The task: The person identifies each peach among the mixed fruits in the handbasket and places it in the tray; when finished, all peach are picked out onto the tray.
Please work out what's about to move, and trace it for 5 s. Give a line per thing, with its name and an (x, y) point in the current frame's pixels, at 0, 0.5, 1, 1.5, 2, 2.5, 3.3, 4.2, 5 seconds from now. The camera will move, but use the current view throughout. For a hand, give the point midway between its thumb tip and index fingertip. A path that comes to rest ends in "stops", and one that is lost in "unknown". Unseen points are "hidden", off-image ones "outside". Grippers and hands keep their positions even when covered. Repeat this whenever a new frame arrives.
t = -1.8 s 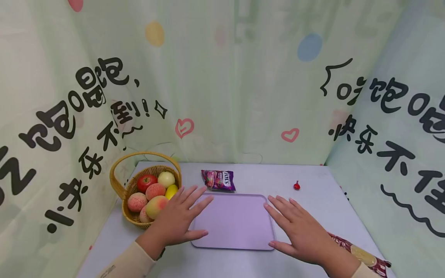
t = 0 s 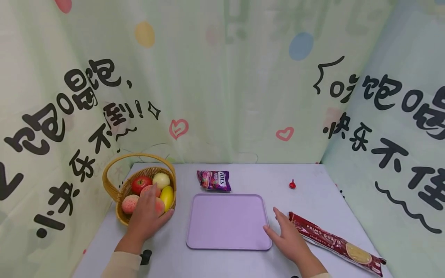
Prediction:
yellow peach with pink blush: (156, 207) (156, 207) (155, 207) (156, 208) (156, 208) (158, 207) (178, 202) (201, 205) (205, 208)
left hand: (173, 196) (168, 196) (167, 196) (167, 202) (167, 204) (169, 203) (190, 198) (211, 202) (215, 203)
right hand: (273, 214) (272, 222) (271, 228) stops

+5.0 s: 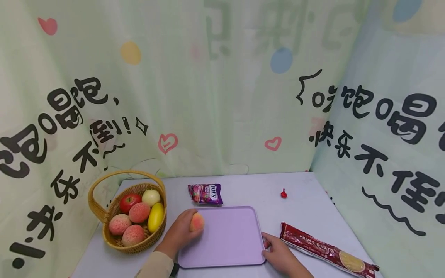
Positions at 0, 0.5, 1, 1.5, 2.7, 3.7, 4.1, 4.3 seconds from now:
left hand: (206, 217) (206, 218) (204, 219) (198, 222) (174, 212) (161, 201) stops

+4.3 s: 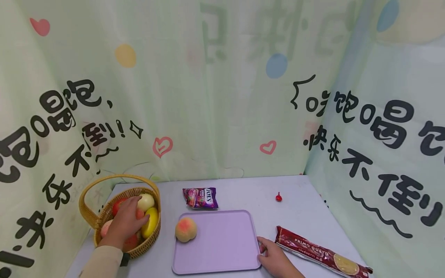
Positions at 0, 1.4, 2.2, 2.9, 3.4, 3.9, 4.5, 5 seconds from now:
pink peach: (137, 215) (136, 215) (136, 215) (137, 213) (138, 212) (143, 210) (150, 212) (154, 211)
left hand: (154, 204) (148, 212) (148, 212) (148, 208) (150, 206) (155, 204) (160, 206) (165, 206)

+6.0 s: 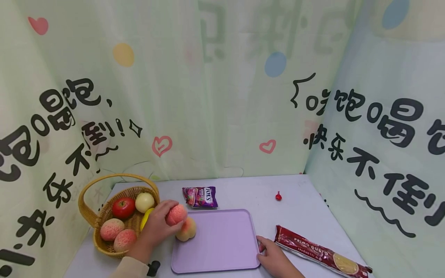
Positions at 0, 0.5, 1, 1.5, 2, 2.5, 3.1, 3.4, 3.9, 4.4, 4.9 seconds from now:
pink peach: (176, 215) (189, 214) (199, 217) (205, 217) (210, 217) (211, 220) (217, 223) stops
left hand: (189, 211) (201, 211) (211, 214) (216, 215) (220, 214) (222, 217) (227, 219) (228, 220) (229, 220) (228, 219) (225, 220)

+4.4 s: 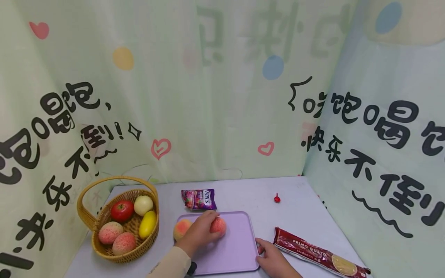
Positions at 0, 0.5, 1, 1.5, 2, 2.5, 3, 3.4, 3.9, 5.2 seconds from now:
left hand: (227, 221) (224, 222) (220, 225) (216, 225) (203, 220) (187, 215) (173, 208) (162, 210) (155, 215) (146, 224)

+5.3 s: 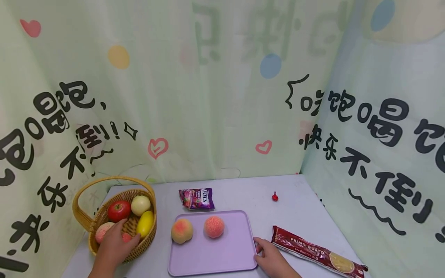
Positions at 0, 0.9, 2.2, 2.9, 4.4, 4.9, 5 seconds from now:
pink peach: (124, 240) (124, 240) (124, 239) (125, 232) (142, 223) (152, 227) (154, 227)
left hand: (142, 225) (142, 230) (137, 234) (139, 227) (160, 216) (167, 222) (169, 222)

